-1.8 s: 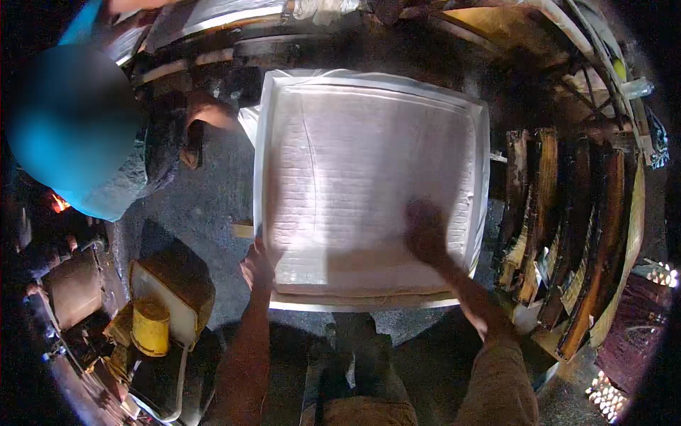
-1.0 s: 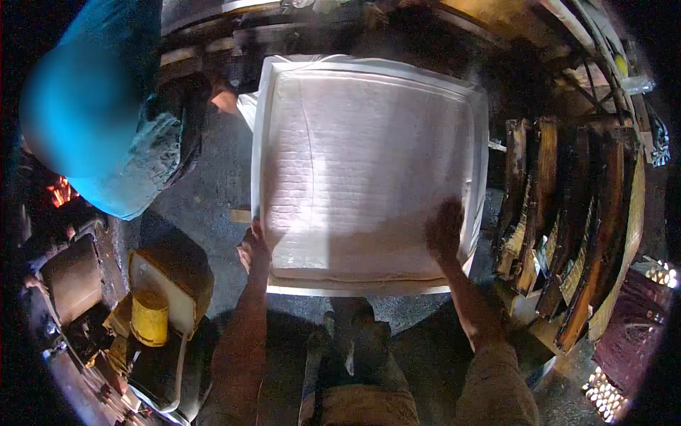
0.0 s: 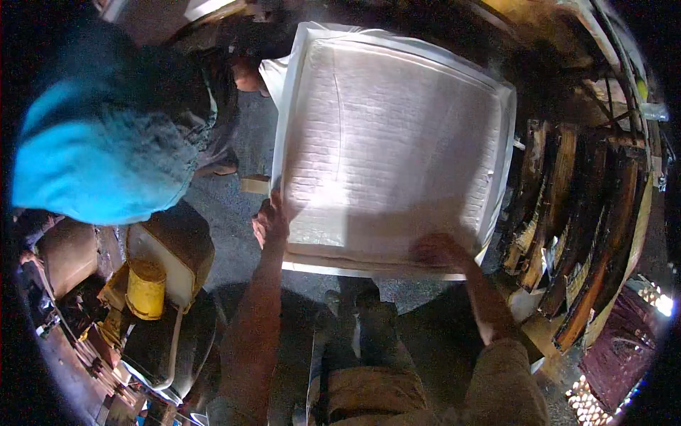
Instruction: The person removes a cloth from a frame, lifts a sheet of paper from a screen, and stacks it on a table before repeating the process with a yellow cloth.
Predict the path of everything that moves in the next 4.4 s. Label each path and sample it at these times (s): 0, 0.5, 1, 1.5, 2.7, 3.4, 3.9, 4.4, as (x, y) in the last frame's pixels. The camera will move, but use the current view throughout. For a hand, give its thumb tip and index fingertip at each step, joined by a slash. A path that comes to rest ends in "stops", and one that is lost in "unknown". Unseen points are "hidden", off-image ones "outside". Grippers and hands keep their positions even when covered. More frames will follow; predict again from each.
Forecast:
right hand: (418, 249)/(414, 246) (331, 232)/(316, 230) (466, 229)/(460, 228) (296, 238)/(287, 214) (431, 207)/(434, 188) (404, 227)/(400, 208) (379, 219)/(390, 194) (458, 197)/(469, 183)

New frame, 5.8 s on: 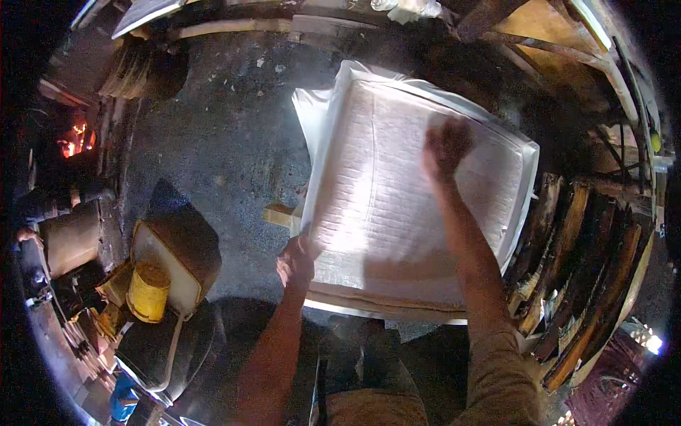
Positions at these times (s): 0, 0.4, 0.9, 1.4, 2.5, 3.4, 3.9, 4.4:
right hand: (432, 128)/(452, 114) (323, 208)/(327, 180) (379, 234)/(368, 217) (477, 234)/(493, 226) (348, 287)/(331, 276) (435, 153)/(452, 139) (353, 286)/(341, 269) (489, 215)/(503, 202)

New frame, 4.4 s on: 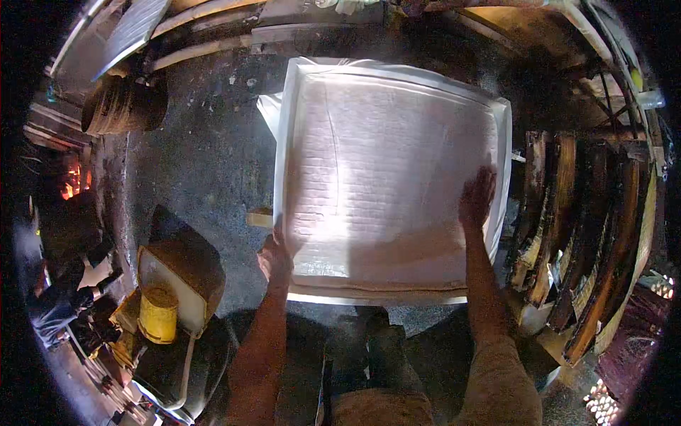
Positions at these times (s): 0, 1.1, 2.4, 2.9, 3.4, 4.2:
right hand: (469, 181)/(480, 164) (458, 231)/(475, 216) (416, 268)/(413, 268) (480, 172)/(481, 171) (462, 217)/(479, 194) (478, 138)/(481, 127)

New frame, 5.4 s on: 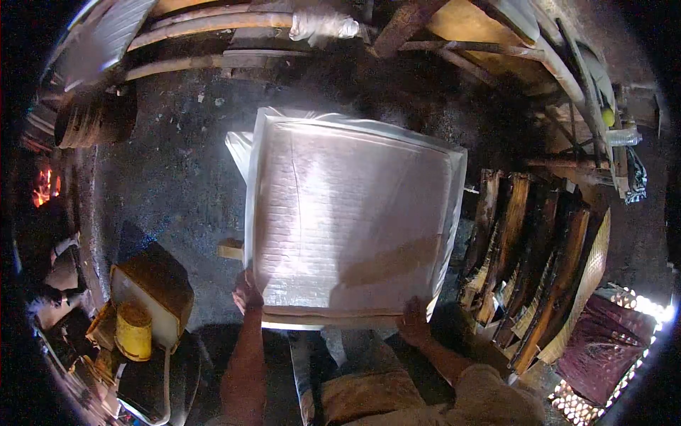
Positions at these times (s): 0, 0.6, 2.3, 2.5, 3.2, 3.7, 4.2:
dark wooden board with battens: hidden hidden (214, 220) (214, 220) (223, 212) (237, 261) (350, 253)
left hand: (249, 269)/(247, 273) (248, 269)/(249, 271) (231, 369)/(236, 367) (229, 362)/(233, 361) (211, 363)/(213, 361) (195, 326)/(202, 324) (251, 322)/(248, 323)
right hand: (401, 313)/(409, 296) (342, 146)/(360, 136) (394, 334)/(395, 321) (351, 313)/(349, 306) (210, 257)/(219, 244) (254, 333)/(261, 311) (448, 334)/(432, 326)

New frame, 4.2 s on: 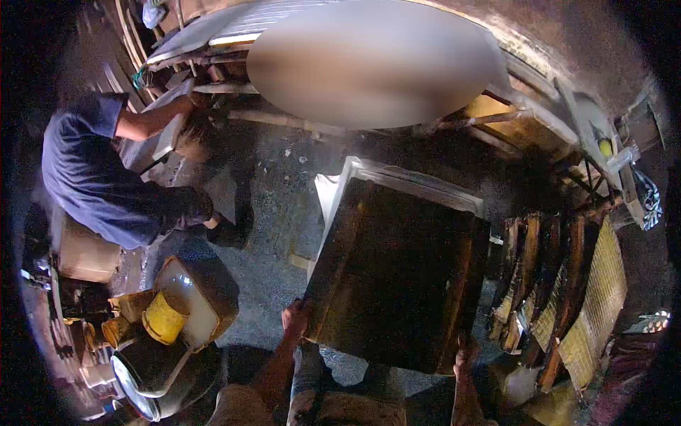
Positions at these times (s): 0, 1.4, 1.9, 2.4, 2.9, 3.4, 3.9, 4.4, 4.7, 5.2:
white cloth: (356, 176) (320, 201) (327, 237) (355, 221) (372, 241) (403, 259) (421, 263) (425, 287) (455, 276) (306, 302)
square wooden mold tray: (410, 186) (410, 186) (410, 186) (410, 186) (398, 249) (430, 269) (449, 280) (471, 304) (467, 292) (391, 245)
dark wooden board with battens: (396, 275) (409, 257) (437, 266) (437, 266) (437, 266) (452, 291) (451, 292) (474, 289) hidden hidden
left hand: (307, 303)/(302, 308) (314, 255)/(307, 248) (309, 290)/(310, 289) (364, 322)/(363, 317) (330, 243)/(317, 235) (363, 260)/(350, 258) (479, 312)/(476, 290) (494, 324)/(485, 288) (425, 319)/(415, 284) (349, 317)/(346, 314)
right hand: (473, 336)/(458, 327) (398, 192)/(401, 178) (319, 207)/(327, 195) (426, 153)/(421, 151) (458, 308)/(456, 307) (476, 329)/(473, 327) (467, 329)/(466, 325) (509, 340)/(513, 329) (445, 368)/(459, 347) (318, 345)/(312, 323)

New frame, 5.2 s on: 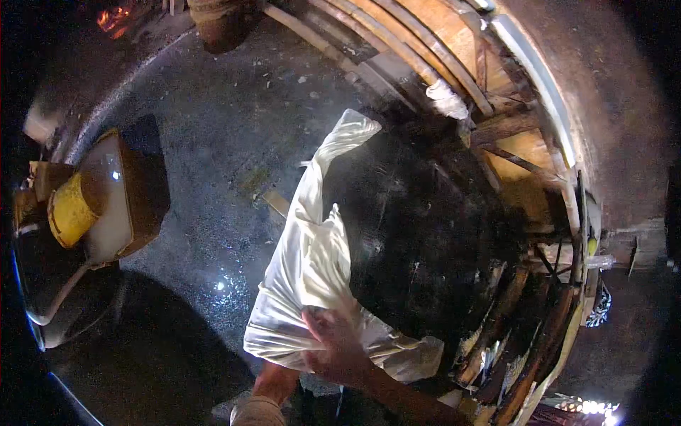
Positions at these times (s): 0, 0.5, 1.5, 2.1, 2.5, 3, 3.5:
white cloth: (311, 272) (293, 263) (365, 241) stops
square wooden mold tray: (410, 234) (388, 248) (392, 256) (390, 251) (406, 257) (514, 345) hidden
left hand: (307, 298)/(301, 292) (227, 275)/(218, 262) (348, 205)/(345, 184) (314, 196)/(296, 195) (319, 203)/(286, 198) (419, 365)/(405, 307) (547, 416)/(552, 407)
right hand: (306, 346)/(308, 308) (381, 345)/(390, 331) (438, 337)/(437, 332) (450, 306)/(451, 298) (477, 309)/(480, 302) outside/(501, 412) unknown

